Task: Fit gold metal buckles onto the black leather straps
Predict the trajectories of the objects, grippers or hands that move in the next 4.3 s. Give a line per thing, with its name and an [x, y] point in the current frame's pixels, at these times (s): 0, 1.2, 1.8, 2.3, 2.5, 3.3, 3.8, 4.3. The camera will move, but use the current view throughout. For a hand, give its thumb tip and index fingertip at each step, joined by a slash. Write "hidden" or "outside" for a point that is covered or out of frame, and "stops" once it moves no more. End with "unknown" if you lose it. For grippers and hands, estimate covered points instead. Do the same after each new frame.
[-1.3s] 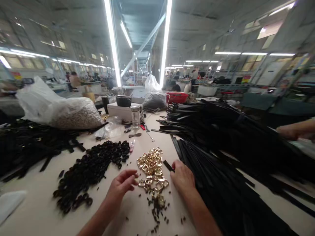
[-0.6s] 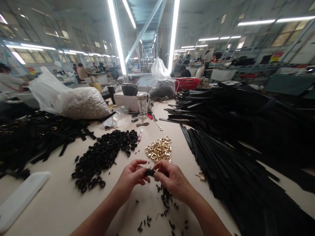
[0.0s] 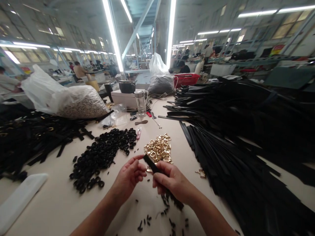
gold metal buckle: [146, 169] [148, 169] [149, 168] [149, 168] [149, 168] [151, 170] [153, 168] [149, 168]
left hand: [140, 161]/[142, 157] [146, 171]/[145, 174] [143, 164]/[146, 174] [143, 166]/[144, 174] [144, 166]/[145, 175] [148, 171]/[149, 173] [139, 162]/[142, 182] [147, 165]/[148, 178]
right hand: [152, 175]/[152, 177] [151, 177]/[149, 173] [152, 175]/[150, 172] [151, 175]/[149, 170] [151, 174]/[149, 171] [152, 173]/[154, 178] [155, 172]/[155, 174] [151, 175]/[149, 170]

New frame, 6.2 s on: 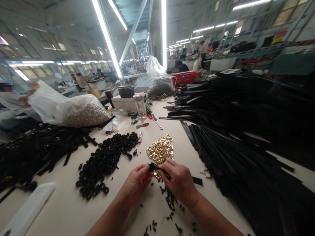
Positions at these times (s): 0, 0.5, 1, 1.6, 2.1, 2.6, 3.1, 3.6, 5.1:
black leather strap: [171, 175] [172, 175] [170, 178] [165, 175] [162, 176] [163, 175] [171, 179] [171, 180] [178, 173]
black keeper loop: [151, 167] [150, 170] [149, 173] [149, 171] [152, 173] [155, 173] [159, 175] [156, 174] hidden
left hand: [150, 166]/[148, 167] [150, 170]/[148, 167] [150, 169]/[147, 170] [150, 168]/[147, 167] [155, 173]/[151, 170] [148, 166]/[145, 168] [154, 169]/[151, 171] [154, 169]/[152, 169] [146, 161]/[148, 162]
right hand: [160, 168]/[160, 172] [157, 174]/[161, 178] [156, 176]/[159, 178] [157, 177]/[161, 176] [154, 178]/[158, 178] [156, 179]/[157, 171] [152, 180]/[153, 166] [156, 175]/[154, 173] [162, 166]/[163, 167]

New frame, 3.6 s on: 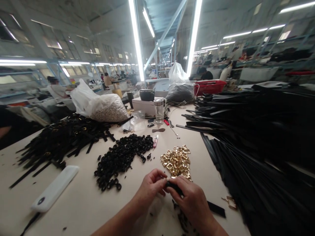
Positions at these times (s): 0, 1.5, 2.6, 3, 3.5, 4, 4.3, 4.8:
black leather strap: [187, 197] [195, 191] [204, 189] [199, 193] [194, 193] [193, 193] [192, 193] [185, 190]
gold metal buckle ring: hidden hidden [166, 175] [168, 171] [169, 178] [173, 179] [171, 178] [170, 178]
left hand: [169, 179]/[167, 179] [161, 169]/[162, 170] [167, 177]/[168, 181] [168, 173]/[168, 173] [170, 175]/[169, 174] [170, 178]/[169, 172] [173, 179]/[171, 175] [172, 179]/[170, 174]
right hand: [170, 186]/[168, 184] [178, 178]/[178, 180] [184, 172]/[184, 173] [178, 177]/[179, 177] [173, 182]/[173, 181] [175, 181]/[174, 180] [173, 183]/[173, 181] [174, 184]/[169, 182]

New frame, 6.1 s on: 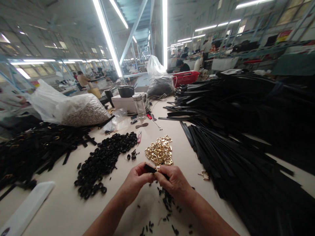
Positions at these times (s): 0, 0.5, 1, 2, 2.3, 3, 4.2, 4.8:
black leather strap: [163, 175] [162, 173] [157, 174] [162, 175] [165, 174] [168, 168] [154, 155] [154, 155]
black keeper loop: hidden hidden hidden hidden hidden hidden [133, 154] [151, 165]
left hand: [157, 175]/[155, 172] [153, 168]/[152, 169] [156, 172]/[152, 172] [156, 169]/[155, 173] [155, 173]/[159, 168] [155, 177]/[153, 178] [133, 157]/[133, 156] [152, 165]/[150, 169]
right hand: [156, 173]/[161, 183] [158, 172]/[158, 179] [155, 174]/[158, 182] [157, 174]/[162, 182] [160, 172]/[166, 180] [159, 168]/[158, 168] [155, 168]/[155, 173] [156, 166]/[157, 171]

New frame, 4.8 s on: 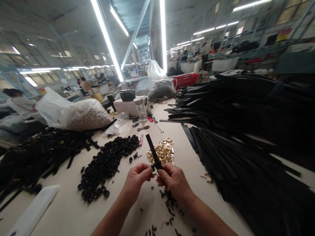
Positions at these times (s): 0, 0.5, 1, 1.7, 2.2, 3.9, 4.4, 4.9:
black leather strap: [156, 157] [153, 163] [153, 166] [145, 169] [150, 167] [149, 167] hidden hidden
black keeper loop: [153, 168] [153, 168] [156, 175] [151, 177] [155, 171] [156, 172] hidden hidden
left hand: [153, 168]/[152, 172] [155, 170]/[151, 169] [156, 177]/[158, 176] [151, 169]/[154, 172] [154, 168]/[158, 166] [155, 173]/[160, 168] unknown
right hand: [158, 169]/[159, 174] [156, 173]/[157, 178] [157, 181]/[156, 181] [154, 181]/[153, 184] [158, 173]/[158, 180] [157, 179]/[158, 181] unknown

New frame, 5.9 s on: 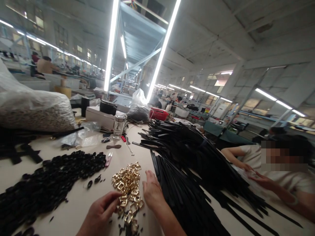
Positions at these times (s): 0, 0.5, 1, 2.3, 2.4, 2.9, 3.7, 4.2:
black leather strap: hidden [152, 156] [139, 161] [139, 188] [138, 188] [134, 194] [129, 204] [131, 196]
gold metal buckle: [122, 195] hidden hidden [118, 205] [118, 206] [113, 202] [119, 200] [125, 190]
right hand: [146, 181]/[146, 171] [150, 162]/[150, 160] [147, 168]/[143, 169] [133, 185]/[133, 189] [133, 184]/[133, 187] [123, 205]/[124, 188] [122, 203]/[121, 208] [128, 195]/[129, 199]

